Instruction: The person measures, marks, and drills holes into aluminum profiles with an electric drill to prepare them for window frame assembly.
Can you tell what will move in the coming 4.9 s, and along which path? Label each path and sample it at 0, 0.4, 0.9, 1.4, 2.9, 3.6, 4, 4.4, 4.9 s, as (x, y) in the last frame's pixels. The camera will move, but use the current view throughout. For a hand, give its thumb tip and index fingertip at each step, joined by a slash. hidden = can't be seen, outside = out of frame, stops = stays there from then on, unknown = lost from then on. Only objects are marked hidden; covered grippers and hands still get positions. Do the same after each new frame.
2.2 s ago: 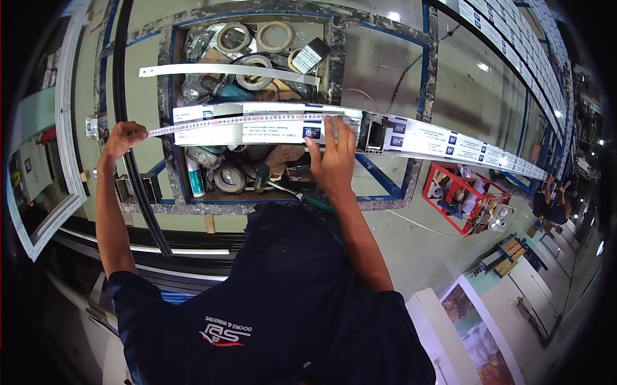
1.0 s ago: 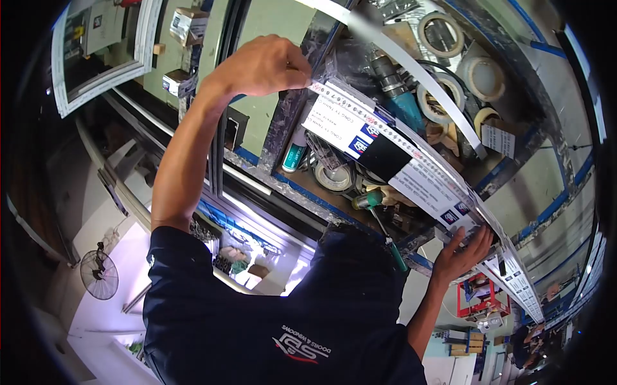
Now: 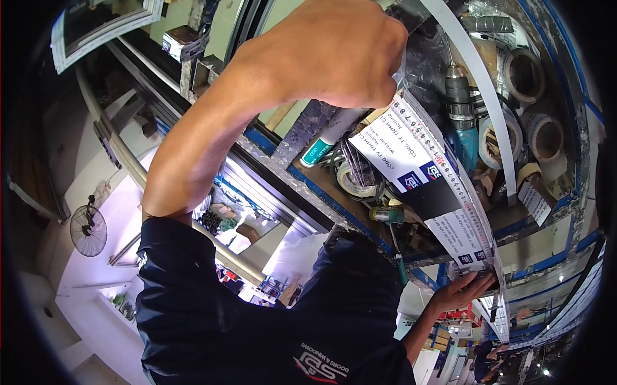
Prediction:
yellow tape measure: (441, 162) (441, 161) (440, 161) (412, 188) (400, 183) (400, 183) (398, 188) (356, 107) (536, 159)
left hand: (366, 73)/(347, 85) (369, 76)/(349, 87) (367, 74)/(350, 87) (354, 111)/(345, 99) (321, 129)/(318, 124) (321, 131)/(314, 124) (313, 130)/(321, 114) (247, 149)/(256, 54) (527, 215)/(562, 184)
right hand: (474, 274)/(491, 271) (475, 274)/(491, 271) (474, 274)/(491, 271) (460, 285)/(480, 278) (455, 284)/(466, 278) (455, 285)/(467, 278) (455, 288)/(468, 284) (427, 308)/(440, 310) (399, 305)/(412, 301)

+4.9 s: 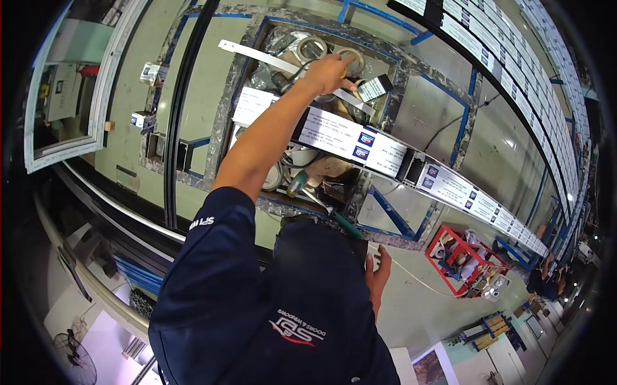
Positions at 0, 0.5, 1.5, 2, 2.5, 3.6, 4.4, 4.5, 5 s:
teal cordless drill: (283, 85) (283, 85) (254, 147) (252, 148) (250, 160) (283, 219) (376, 220) (390, 212) (392, 207)
left hand: (352, 87)/(351, 56) (266, 143)/(238, 127) (257, 169)/(232, 137) (251, 171)/(226, 138) (221, 196)/(203, 158) (266, 266)/(262, 225) (381, 245)/(373, 229) (393, 238)/(385, 220) (385, 232)/(376, 213)
right hand: (370, 255)/(380, 246) (366, 243)/(372, 233) (342, 156)/(341, 149) (340, 159)/(339, 153) (339, 162)/(340, 158) (313, 183)/(291, 195) (420, 211)/(435, 194) (414, 202)/(426, 186) (413, 192)/(414, 188)

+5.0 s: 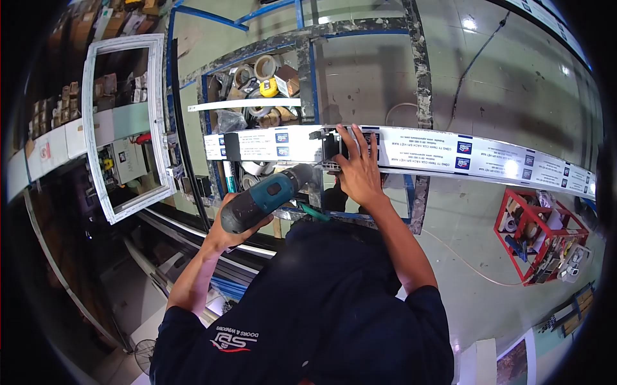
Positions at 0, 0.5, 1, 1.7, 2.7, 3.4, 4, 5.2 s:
teal cordless drill: (266, 196) (272, 198) (301, 180) (303, 173) (305, 171) (306, 172) (304, 174) (313, 156)
left hand: (268, 221)/(259, 204) (270, 224)/(265, 200) (272, 209)/(271, 185) (279, 202)/(276, 186) (282, 207)/(277, 191) (283, 206)/(281, 186) (272, 207)/(265, 200) (281, 189)/(275, 185)
right hand: (342, 169)/(340, 164) (340, 172)/(338, 164) (247, 220)/(264, 192) (256, 203)/(268, 189) (261, 205)/(270, 190) (262, 204)/(271, 189) (250, 206)/(261, 193) (248, 197)/(261, 178)

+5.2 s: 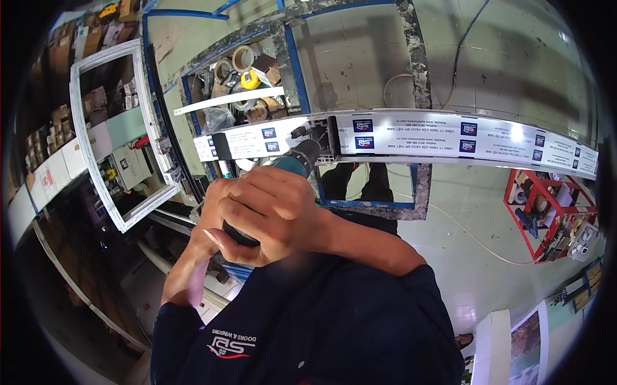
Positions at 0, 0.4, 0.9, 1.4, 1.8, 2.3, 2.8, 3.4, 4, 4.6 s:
teal cordless drill: (287, 168) (290, 167) (292, 172) (296, 158) (306, 144) (300, 148) (295, 148) (293, 144) (300, 141) (238, 242)
left hand: (259, 208)/(254, 201) (263, 212)/(258, 201) (267, 215)/(263, 200) (257, 202)/(254, 185) (264, 187)/(261, 169) (271, 184)/(272, 164) (270, 184)/(271, 163) (267, 182)/(268, 163) (274, 184)/(276, 164) (229, 251)/(227, 221)
right hand: (220, 230)/(228, 209) (218, 232)/(229, 213) (225, 236)/(236, 219) (223, 215)/(237, 198) (240, 189)/(254, 175) (241, 195)/(254, 171) (242, 197)/(247, 168) (240, 198)/(248, 165) (253, 188)/(259, 161) (212, 310)/(205, 285)

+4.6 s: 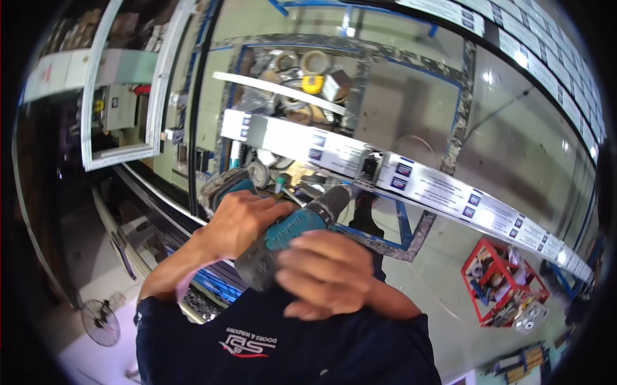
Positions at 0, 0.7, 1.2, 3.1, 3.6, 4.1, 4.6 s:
teal cordless drill: (289, 231) (257, 174) (261, 177) hidden hidden hidden hidden
silver pneumatic screwdriver: hidden hidden hidden (496, 283) (496, 283) (496, 283) (511, 292)
left hand: (273, 238)/(285, 207) (243, 193)/(237, 175) (279, 195)/(279, 185) unknown
right hand: (290, 300)/(292, 268) (319, 247)/(331, 238) (347, 275)/(357, 270) unknown

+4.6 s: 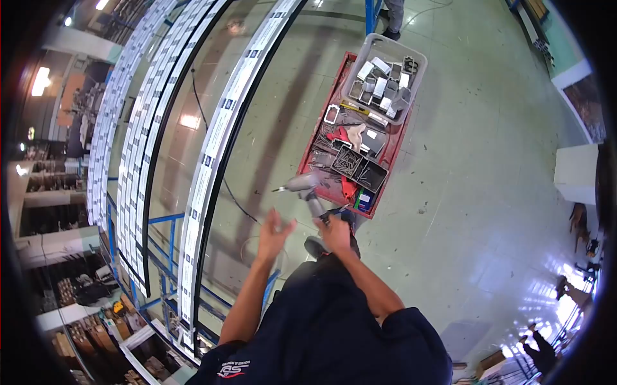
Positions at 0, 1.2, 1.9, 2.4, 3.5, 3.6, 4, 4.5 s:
silver pneumatic screwdriver: (304, 185) (250, 295) (227, 351) (213, 359) (192, 359) (191, 358) (190, 357) (190, 351)
left hand: (280, 214)/(269, 199) (232, 319)/(231, 314) (197, 365)/(194, 365) (185, 361)/(184, 361) (178, 354)/(181, 353) (178, 352)/(180, 352) (177, 352)/(179, 349) (175, 348)/(179, 346)
right hand: (313, 221)/(326, 225) (315, 179)/(319, 170) (175, 331)/(173, 328) (166, 335)/(167, 335) (184, 334)/(183, 336) stops

